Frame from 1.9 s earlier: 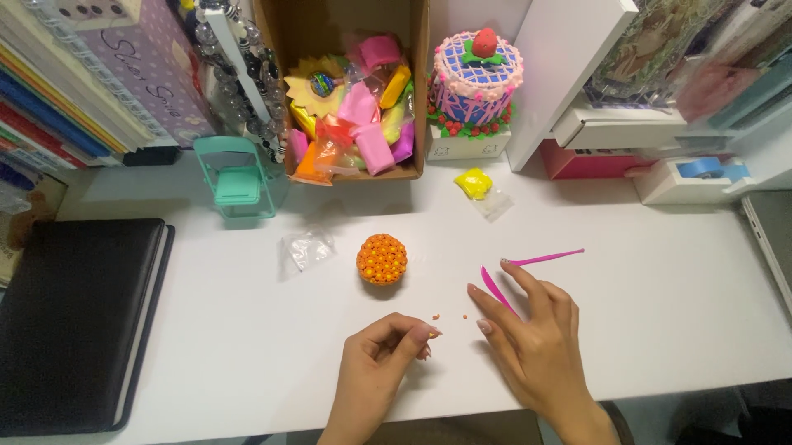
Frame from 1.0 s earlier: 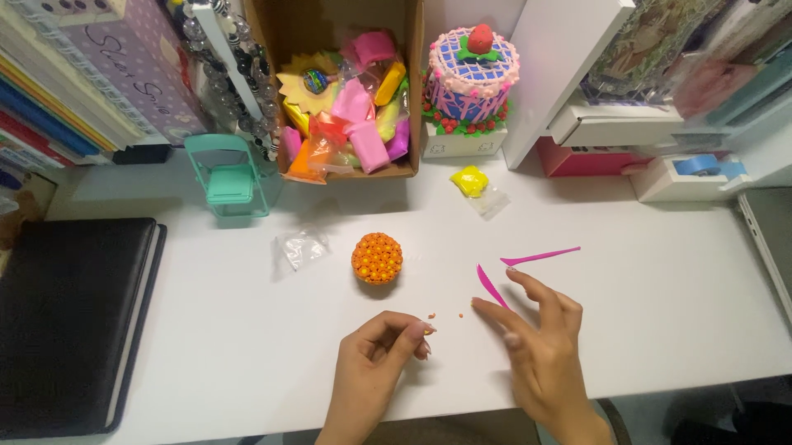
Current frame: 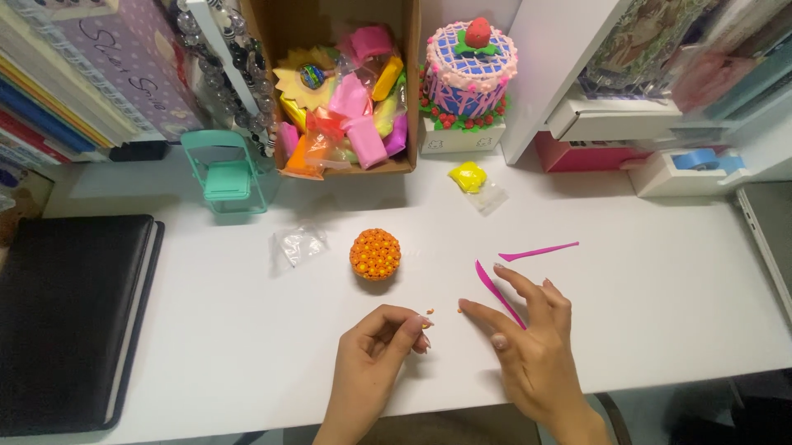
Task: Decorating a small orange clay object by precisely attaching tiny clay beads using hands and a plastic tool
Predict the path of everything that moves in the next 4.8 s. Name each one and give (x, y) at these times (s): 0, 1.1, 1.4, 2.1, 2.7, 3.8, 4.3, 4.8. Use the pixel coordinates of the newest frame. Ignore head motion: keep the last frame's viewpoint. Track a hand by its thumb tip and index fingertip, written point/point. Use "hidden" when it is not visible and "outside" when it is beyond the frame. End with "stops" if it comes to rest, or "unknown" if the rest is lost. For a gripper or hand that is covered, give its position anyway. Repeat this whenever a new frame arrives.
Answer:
left hand: (418, 320)/(426, 330) (417, 322)/(424, 329) (416, 321)/(425, 329) (416, 320)/(426, 328) (419, 324)/(423, 346) (412, 321)/(423, 335) stops
right hand: (502, 335)/(464, 306) (506, 334)/(465, 303) (496, 321)/(469, 301) (475, 311)/(472, 300) (428, 336)/(423, 322) (470, 287)/(468, 285) stops

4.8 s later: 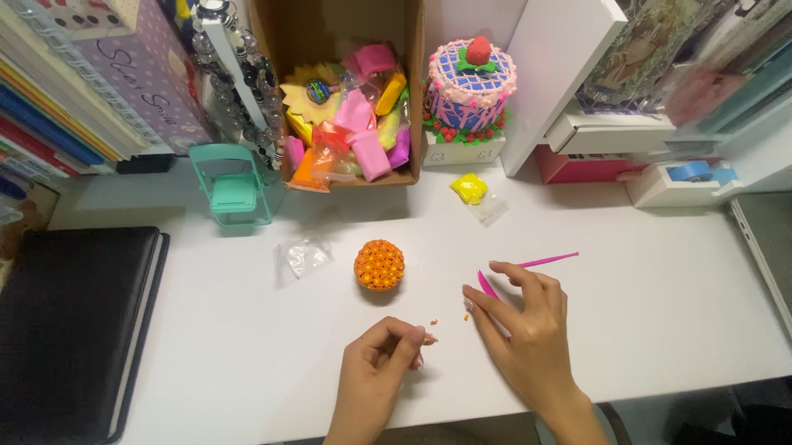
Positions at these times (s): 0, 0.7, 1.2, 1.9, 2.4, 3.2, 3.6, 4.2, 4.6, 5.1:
left hand: (419, 330)/(427, 347) (418, 329)/(426, 346) (417, 329)/(426, 344) (418, 328)/(428, 342) (418, 330)/(428, 344) (418, 329)/(428, 343) (418, 328)/(428, 344) (420, 329)/(430, 343) (426, 334)/(433, 353) (431, 342)/(437, 363)
right hand: (474, 300)/(466, 293) (495, 302)/(472, 284) (500, 323)/(478, 292) (510, 333)/(480, 300) (540, 345)/(503, 288) (525, 341)/(478, 310) (489, 328)/(474, 323) (482, 331)/(481, 322) (439, 356)/(437, 329) (438, 353)/(437, 352)

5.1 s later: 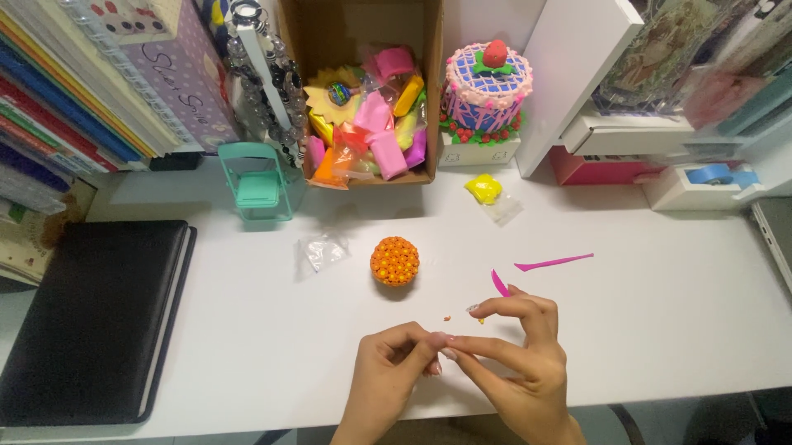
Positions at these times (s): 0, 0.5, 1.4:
right hand: (451, 345)/(449, 343) (498, 314)/(492, 301) (512, 317)/(496, 299)

